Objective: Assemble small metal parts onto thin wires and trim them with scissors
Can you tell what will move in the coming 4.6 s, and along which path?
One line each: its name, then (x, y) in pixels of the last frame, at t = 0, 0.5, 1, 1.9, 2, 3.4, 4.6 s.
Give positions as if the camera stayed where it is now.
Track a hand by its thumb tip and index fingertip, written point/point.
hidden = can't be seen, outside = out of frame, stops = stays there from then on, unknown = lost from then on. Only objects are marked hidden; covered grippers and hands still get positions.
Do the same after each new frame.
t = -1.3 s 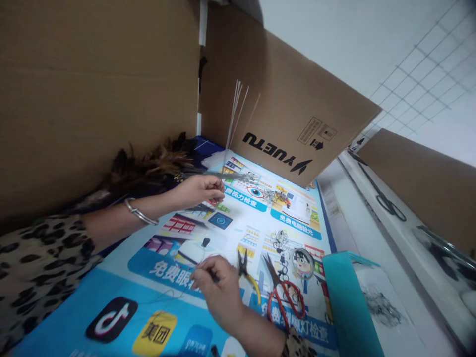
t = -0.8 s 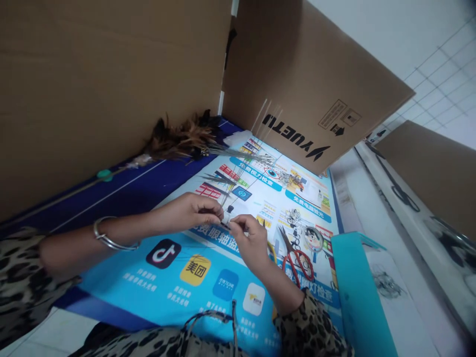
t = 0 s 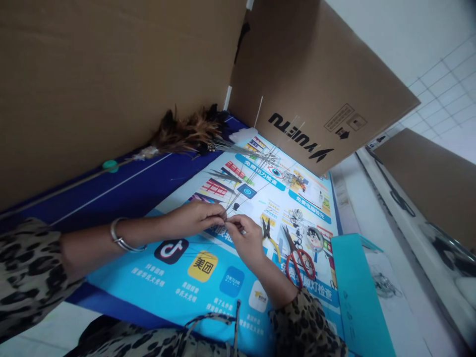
bundle of thin wires: (245, 180) (249, 179) (259, 203) (235, 184) (235, 184) (229, 166) (189, 147)
left hand: (223, 221)/(222, 225) (230, 224)/(224, 231) (226, 230)/(219, 240) (197, 200)/(203, 200) (197, 199)/(203, 200) (205, 211)/(204, 212) (195, 200)/(191, 203)
right hand: (228, 223)/(225, 224) (230, 221)/(230, 222) (225, 224)/(227, 228) (194, 216)/(192, 222) (196, 214)/(195, 223) (200, 214)/(201, 221) (199, 215)/(194, 214)

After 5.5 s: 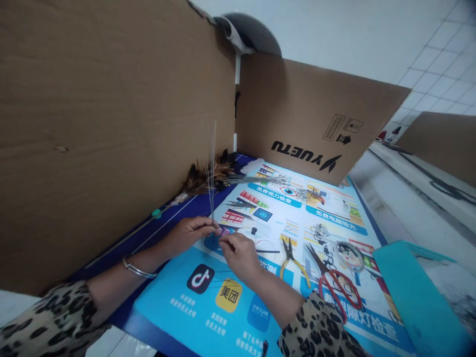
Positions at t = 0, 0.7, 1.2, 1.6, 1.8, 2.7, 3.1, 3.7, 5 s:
bundle of thin wires: (212, 183) (249, 181) (318, 213) (314, 231) (308, 241) (305, 247) (291, 228) (292, 210) (291, 200)
red-handled scissors: (331, 278) (331, 278) (331, 278) (331, 278) (331, 278) (331, 278) (331, 278) (325, 279) (304, 248)
left hand: (216, 228)/(218, 232) (225, 228)/(222, 235) (284, 251)/(278, 255) (288, 256)/(279, 264) (285, 258)/(278, 267) (288, 256)/(284, 267) (280, 244)/(276, 251) (280, 237)/(276, 244) (279, 218)/(271, 228)
right hand: (221, 242)/(216, 243) (237, 227)/(234, 224) (289, 253)/(286, 240) (300, 248)/(291, 237) (302, 247)/(294, 242) (298, 245)/(298, 253) (322, 250)/(318, 255) (335, 293)/(330, 271) (291, 245)/(293, 244)

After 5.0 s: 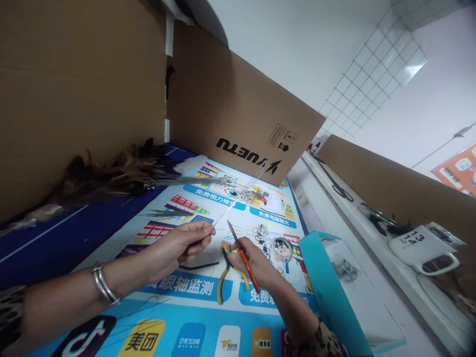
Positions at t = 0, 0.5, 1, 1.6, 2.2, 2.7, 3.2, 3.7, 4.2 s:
bundle of thin wires: (231, 206) (246, 217) (248, 218) (245, 222) (238, 218) stops
red-handled scissors: (242, 255) (249, 236) (249, 238) (245, 242) (235, 231) (234, 229) stops
left hand: (216, 228)/(206, 240) (235, 229)/(225, 234) (235, 229)/(227, 233) (232, 232)/(231, 234) (225, 230)/(222, 231) stops
right hand: (228, 255)/(232, 252) (236, 241)/(229, 240) (231, 243)/(230, 240) (231, 249)/(231, 247) (227, 247)/(233, 241) (224, 244)/(235, 244) stops

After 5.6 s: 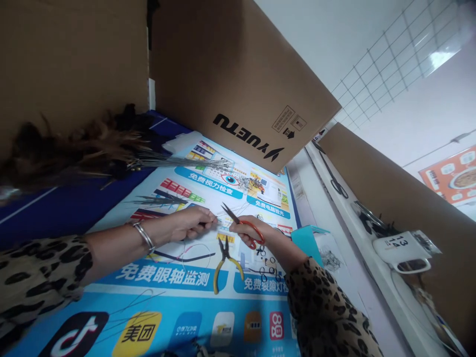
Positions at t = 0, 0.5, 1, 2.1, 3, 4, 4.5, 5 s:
red-handled scissors: (243, 226) (244, 241) (242, 240) (241, 240) (248, 250) stops
right hand: (229, 229)/(237, 233) (245, 247)/(245, 230) (244, 247)/(243, 233) (244, 247)/(242, 233) (253, 253)/(249, 240) (251, 259)/(250, 250) stops

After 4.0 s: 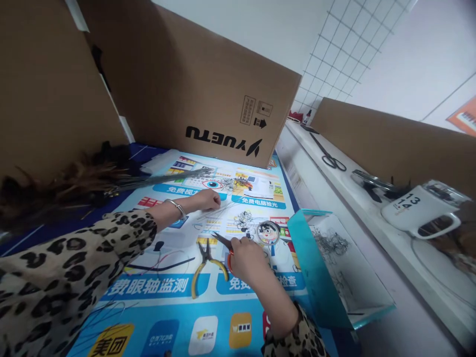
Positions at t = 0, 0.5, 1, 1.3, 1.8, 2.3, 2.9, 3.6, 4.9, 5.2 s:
bundle of thin wires: (223, 207) (223, 207) (226, 209) (230, 210) (220, 201) (207, 182) (210, 187) (219, 181) (231, 197) (230, 196)
red-handled scissors: (230, 248) (230, 248) (229, 247) (229, 246) (229, 247) (228, 236) (223, 221) (218, 229) stops
left hand: (219, 208)/(219, 209) (222, 210)/(217, 209) (222, 213)/(222, 208) (224, 214)/(224, 210) (218, 207)/(220, 204) (208, 201)/(211, 202) (207, 206)/(209, 210) (205, 209)/(207, 213) (217, 223)/(214, 230) (216, 222)/(212, 229)
right hand: (235, 256)/(235, 248) (235, 256)/(234, 247) (234, 255)/(235, 247) (234, 255)/(235, 246) (234, 255)/(234, 245) (235, 242)/(234, 232) (228, 226)/(229, 221) (219, 218)/(218, 221) (226, 201)/(229, 208) (227, 200)/(230, 207)

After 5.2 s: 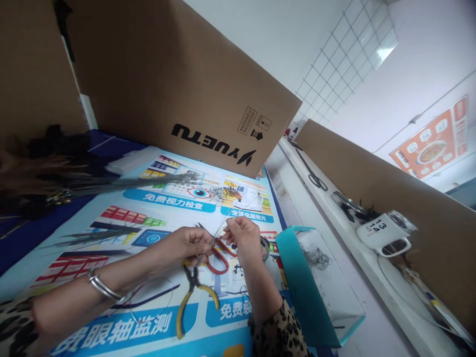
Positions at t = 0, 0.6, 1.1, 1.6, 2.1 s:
bundle of thin wires: (234, 216) (235, 219) (234, 225) (211, 211) (198, 213)
left hand: (216, 244)/(208, 251) (215, 247)/(216, 252) (217, 243)/(211, 253) (205, 231)/(205, 233) (195, 216)/(194, 221)
right hand: (229, 219)/(229, 226) (224, 223)/(227, 230) (224, 222)/(228, 231) (221, 225)/(220, 230) (220, 249)/(218, 242)

